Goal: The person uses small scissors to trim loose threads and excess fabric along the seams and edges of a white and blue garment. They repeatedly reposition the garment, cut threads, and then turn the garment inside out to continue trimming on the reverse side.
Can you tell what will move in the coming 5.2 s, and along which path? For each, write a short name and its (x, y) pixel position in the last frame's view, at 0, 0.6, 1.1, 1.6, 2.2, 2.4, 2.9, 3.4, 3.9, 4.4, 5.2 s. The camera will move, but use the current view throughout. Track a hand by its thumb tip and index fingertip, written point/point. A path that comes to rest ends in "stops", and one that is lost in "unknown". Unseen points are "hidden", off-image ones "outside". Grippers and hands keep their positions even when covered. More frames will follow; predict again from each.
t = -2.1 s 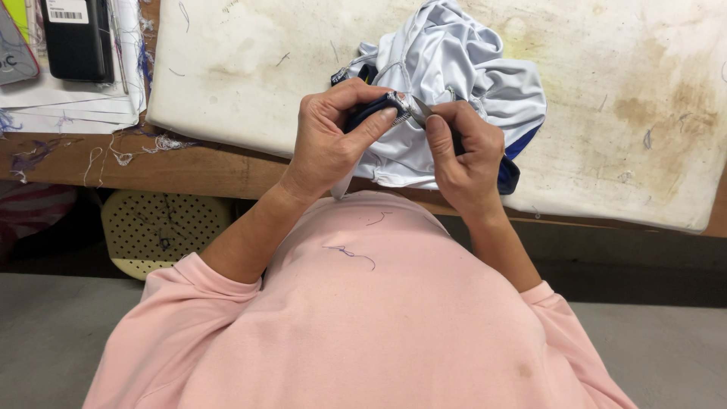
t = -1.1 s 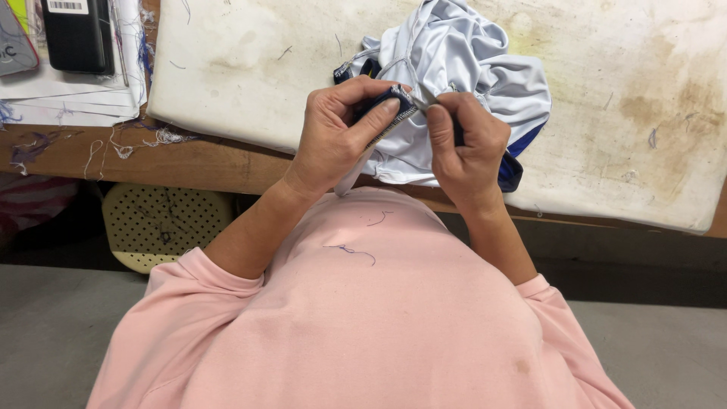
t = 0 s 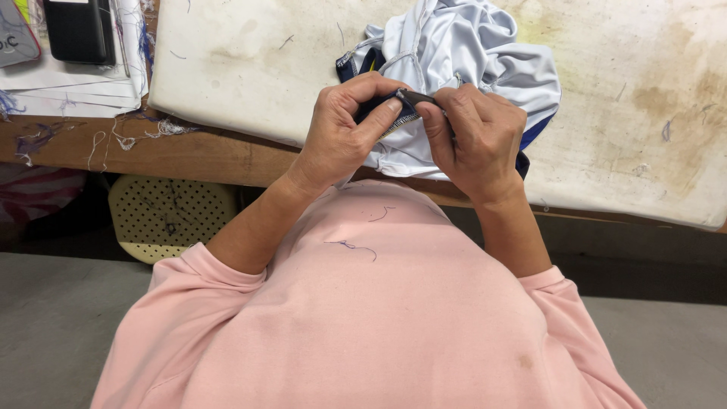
white and blue garment: (454, 70) (453, 71) (453, 70) (446, 68) (442, 68) (435, 68) (442, 68) (447, 69) (446, 68) (448, 70) (438, 71)
small dark thread scissors: (429, 102) (433, 102) (440, 98) (432, 107) (465, 102) (449, 84) (433, 106) (427, 109) (444, 104) (410, 105) (472, 102)
left hand: (401, 104)/(412, 99) (409, 104)/(413, 92) (409, 102)/(413, 86) (390, 99)/(399, 96) (394, 103)/(403, 98) (396, 108)/(404, 104) (387, 100)/(397, 95) (396, 103)/(392, 92) (395, 100)/(387, 94) (381, 138)/(387, 133) (375, 123)/(398, 96)
right hand: (419, 102)/(439, 106) (431, 100)/(433, 107) (443, 94)/(434, 111) (434, 103)/(436, 120) (444, 89)/(445, 107) (431, 85)/(434, 76) (421, 99)/(430, 107) (409, 112)/(433, 111) (426, 103)/(442, 103) (394, 113)/(392, 113) (430, 91)/(433, 101)

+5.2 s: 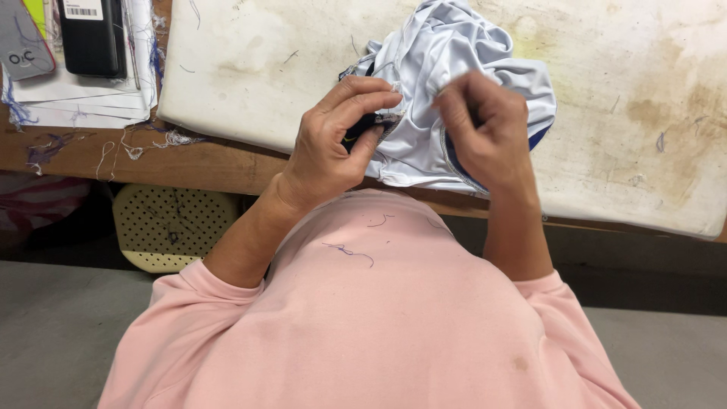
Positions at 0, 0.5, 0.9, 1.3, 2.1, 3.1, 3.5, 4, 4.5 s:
white and blue garment: (437, 77) (450, 85) (437, 89) (454, 83) (438, 77) (438, 87) (432, 86) (449, 94) (443, 87)
small dark thread scissors: (471, 108) (448, 134) (480, 109) (415, 80) (456, 92) (471, 112) (485, 118) (447, 126) (478, 116)
left hand: (376, 128)/(398, 102) (386, 131)/(410, 112) (354, 115)/(365, 79) (377, 167)/(391, 153) (393, 123)/(396, 94) (367, 165)/(377, 157) (316, 102)/(322, 87) (363, 167)/(380, 169) (365, 122)/(380, 73)
right hand: (429, 97)/(433, 106) (414, 126)/(429, 141) (455, 101)/(459, 118) (396, 93)/(403, 102) (426, 104)/(418, 97) (448, 116)/(443, 107) (475, 117)/(490, 106) (437, 138)/(421, 140) (460, 114)/(452, 113)

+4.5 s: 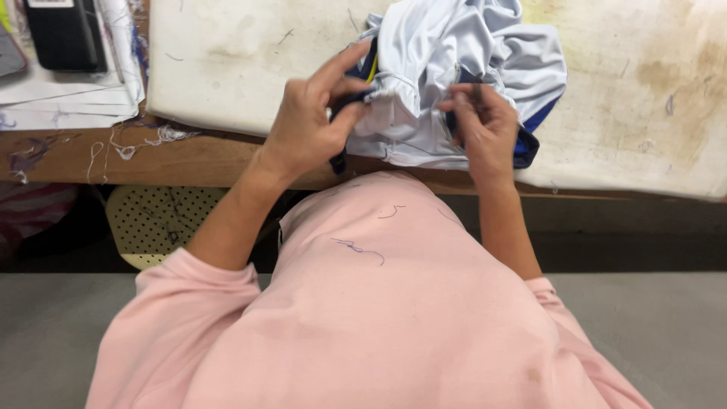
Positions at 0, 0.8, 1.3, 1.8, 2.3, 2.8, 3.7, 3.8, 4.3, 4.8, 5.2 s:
white and blue garment: (441, 70) (450, 69) (433, 88) (444, 60) (445, 61) (405, 60) (412, 61) (417, 62) (432, 67) (422, 59) (409, 61)
small dark thread scissors: (477, 100) (444, 121) (497, 75) (588, 140) (516, 162) (491, 63) (515, 132) (482, 123) (597, 59) (447, 81) (468, 70)
left hand: (360, 110)/(374, 58) (388, 134)/(400, 93) (338, 87)/(362, 95) (412, 67)/(409, 5) (366, 93)/(378, 95) (405, 138)/(420, 111) (318, 28)/(322, 27) (332, 39)/(335, 39) (356, 1)/(369, 5) outside (301, 131)/(279, 95)
right hand: (458, 99)/(450, 98) (412, 127)/(412, 123) (481, 81)/(475, 84) (561, 128)/(560, 127) (491, 162)/(496, 162) (488, 66)/(496, 61) (492, 112)/(495, 112) (454, 112)/(466, 96) (558, 50)/(557, 64) (440, 75)/(446, 69) (454, 63)/(462, 55)

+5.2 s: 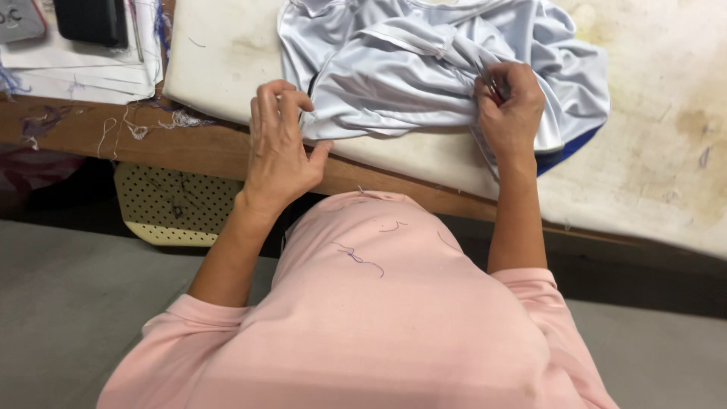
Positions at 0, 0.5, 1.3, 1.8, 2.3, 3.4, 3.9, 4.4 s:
white and blue garment: (437, 74) (429, 78) (435, 80) (434, 93) (445, 92) (444, 83) (455, 81) (450, 79)
small dark thread scissors: (498, 89) (539, 91) (511, 159) (542, 131) (557, 70) (489, 108) (553, 100) (548, 133)
left hand: (323, 138)/(305, 103) (263, 105)/(259, 109) (285, 58)/(283, 55) (414, 166)/(419, 145) (412, 72)/(414, 65) (407, 151)/(438, 86) (412, 160)/(443, 82) (369, 140)/(414, 77)
right hand: (484, 80)/(492, 73) (516, 76)/(517, 82) (488, 155)/(491, 143) (519, 117)/(525, 106) (527, 68)/(532, 74) (459, 107)/(454, 98) (526, 105)/(524, 108) unknown

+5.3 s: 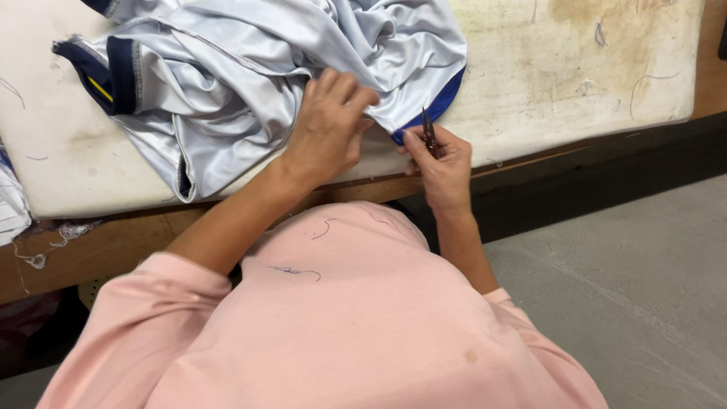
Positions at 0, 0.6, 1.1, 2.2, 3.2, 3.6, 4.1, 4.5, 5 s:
white and blue garment: (290, 68) (259, 77) (252, 82) (240, 77) (235, 80) (230, 82) (232, 88) (232, 80) (230, 77)
small dark thread scissors: (429, 134) (387, 123) (356, 103) (333, 118) (346, 116) (349, 118) (339, 120) (346, 120) (348, 114)
left hand: (365, 128)/(374, 108) (331, 131)/(327, 87) (318, 140)/(312, 104) (288, 137)/(294, 101) (296, 140)/(304, 107) (293, 147)/(302, 112) (295, 148)/(303, 113) (299, 148)/(288, 87) (295, 156)/(279, 85)
right hand: (407, 135)/(404, 134) (354, 124)/(360, 105) (327, 115)/(331, 115) (310, 122)/(320, 124) (328, 125)/(338, 126) (329, 128)/(338, 126) (327, 131)/(338, 129) (314, 140)/(322, 119) (314, 111)/(321, 105)

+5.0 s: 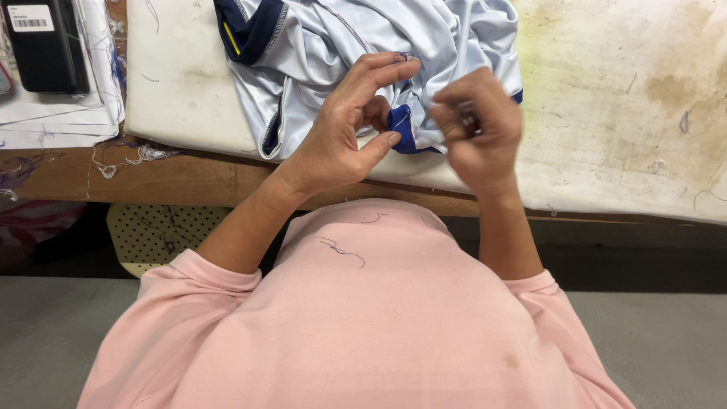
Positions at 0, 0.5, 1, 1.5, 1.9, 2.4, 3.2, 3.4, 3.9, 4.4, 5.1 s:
white and blue garment: (369, 48) (371, 48) (371, 59) (365, 60) (367, 58) (370, 58) (366, 57) (365, 57) (377, 65) (367, 59) (410, 47)
small dark thread scissors: (463, 116) (436, 129) (425, 141) (472, 96) (449, 126) (436, 124) (450, 123) (470, 126) (446, 144) (557, 131) (623, 16)
left hand: (393, 140)/(414, 69) (392, 142)/(415, 81) (394, 127)/(402, 111) (419, 133)/(422, 119) (409, 117)/(411, 106) (412, 116)/(413, 108) (413, 128)/(414, 116) (379, 127)/(379, 121) (405, 155)/(406, 132) (305, 103)/(305, 96) (328, 54)/(338, 50)
right hand: (431, 103)/(441, 100) (426, 123)/(424, 123) (416, 121)/(415, 113) (437, 96)/(439, 105) (448, 123)/(452, 133) (439, 127)/(440, 134) (436, 128)/(436, 120) (433, 131)/(439, 125) (416, 149)/(432, 142) (515, 119)/(509, 126) (573, 18)/(575, 32)

